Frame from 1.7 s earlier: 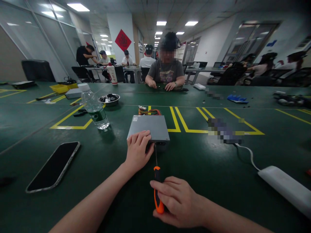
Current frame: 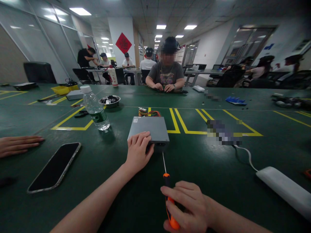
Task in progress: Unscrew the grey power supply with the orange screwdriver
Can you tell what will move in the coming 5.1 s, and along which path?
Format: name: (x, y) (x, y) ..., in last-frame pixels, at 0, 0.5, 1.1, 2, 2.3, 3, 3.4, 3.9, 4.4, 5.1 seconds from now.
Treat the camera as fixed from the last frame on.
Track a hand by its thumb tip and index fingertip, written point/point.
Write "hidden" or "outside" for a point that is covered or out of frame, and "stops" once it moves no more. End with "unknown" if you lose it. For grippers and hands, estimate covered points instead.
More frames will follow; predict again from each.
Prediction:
orange and black screwdriver: (168, 188) (171, 179) (166, 178) (167, 179) (167, 178) (166, 179) (168, 179) (166, 179) (172, 179) (176, 177)
right hand: (169, 227)/(168, 208) (171, 210)/(169, 196) (170, 219)/(160, 194) (162, 217)/(164, 193) (161, 214)/(162, 194) (161, 212)/(161, 194) (165, 206)/(163, 198) (159, 217)/(161, 200) (176, 200)/(173, 185) (176, 191)/(177, 175)

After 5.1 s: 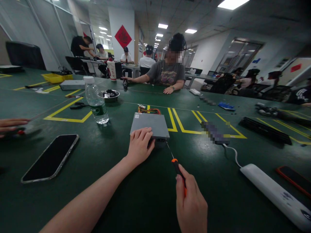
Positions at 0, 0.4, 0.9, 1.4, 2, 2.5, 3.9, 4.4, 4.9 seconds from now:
orange and black screwdriver: (177, 168) (174, 170) (174, 170) (175, 169) (177, 169) (176, 169) (175, 169) (169, 167) (166, 167)
right hand: (178, 180)/(179, 167) (173, 182)/(177, 173) (172, 182)/(176, 176) (175, 180)/(179, 175) (176, 180)/(179, 168) (177, 181)/(176, 171) (174, 182)/(178, 172) (169, 179)/(171, 170) (165, 183)/(163, 171)

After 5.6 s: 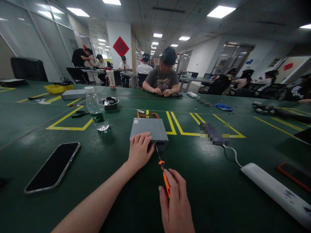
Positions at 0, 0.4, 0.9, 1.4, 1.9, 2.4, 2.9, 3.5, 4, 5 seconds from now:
orange and black screwdriver: (163, 171) (166, 169) (164, 172) (162, 172) (164, 172) (160, 174) (162, 173) (162, 173) (163, 171) (172, 174)
right hand: (162, 187)/(164, 170) (165, 185)/(163, 173) (163, 186)/(165, 172) (158, 188)/(163, 172) (165, 182)/(166, 172) (160, 176)/(159, 174) (165, 169)/(159, 171) (162, 169)/(160, 172) (161, 168)/(161, 172) (172, 170)/(167, 171)

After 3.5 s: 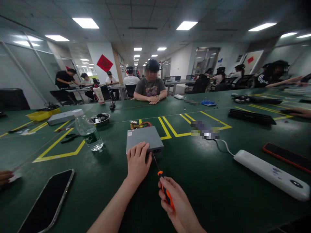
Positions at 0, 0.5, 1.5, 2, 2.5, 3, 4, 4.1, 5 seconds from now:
orange and black screwdriver: (162, 181) (163, 179) (172, 180) (174, 179) (181, 171) (177, 174) (176, 174) (178, 175) (174, 175)
right hand: (162, 177)/(161, 181) (161, 176)/(162, 180) (171, 175)/(167, 178) (174, 174)/(172, 177) (185, 169)/(183, 167) (179, 184)/(172, 173) (177, 187)/(174, 176) (181, 185)/(177, 173) (177, 192)/(171, 178)

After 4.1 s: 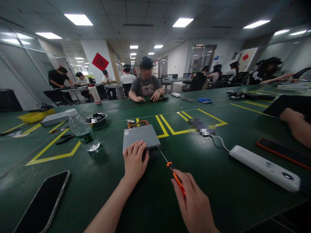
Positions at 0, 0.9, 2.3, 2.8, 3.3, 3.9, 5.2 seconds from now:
right hand: (177, 182)/(173, 171) (173, 189)/(167, 175) unknown

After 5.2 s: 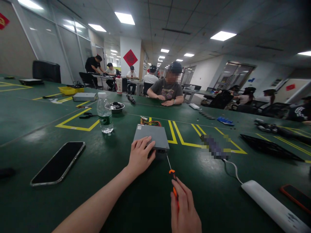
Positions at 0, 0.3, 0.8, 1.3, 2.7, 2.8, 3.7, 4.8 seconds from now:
orange and black screwdriver: (173, 179) (171, 180) (176, 179) (164, 182) (157, 181) (159, 182) stops
right hand: (172, 195)/(172, 180) (170, 197)/(170, 182) (175, 194)/(173, 181) (166, 195)/(163, 184) (157, 179)/(156, 181) (158, 180)/(158, 181) (160, 178)/(154, 178) (161, 179)/(157, 178)

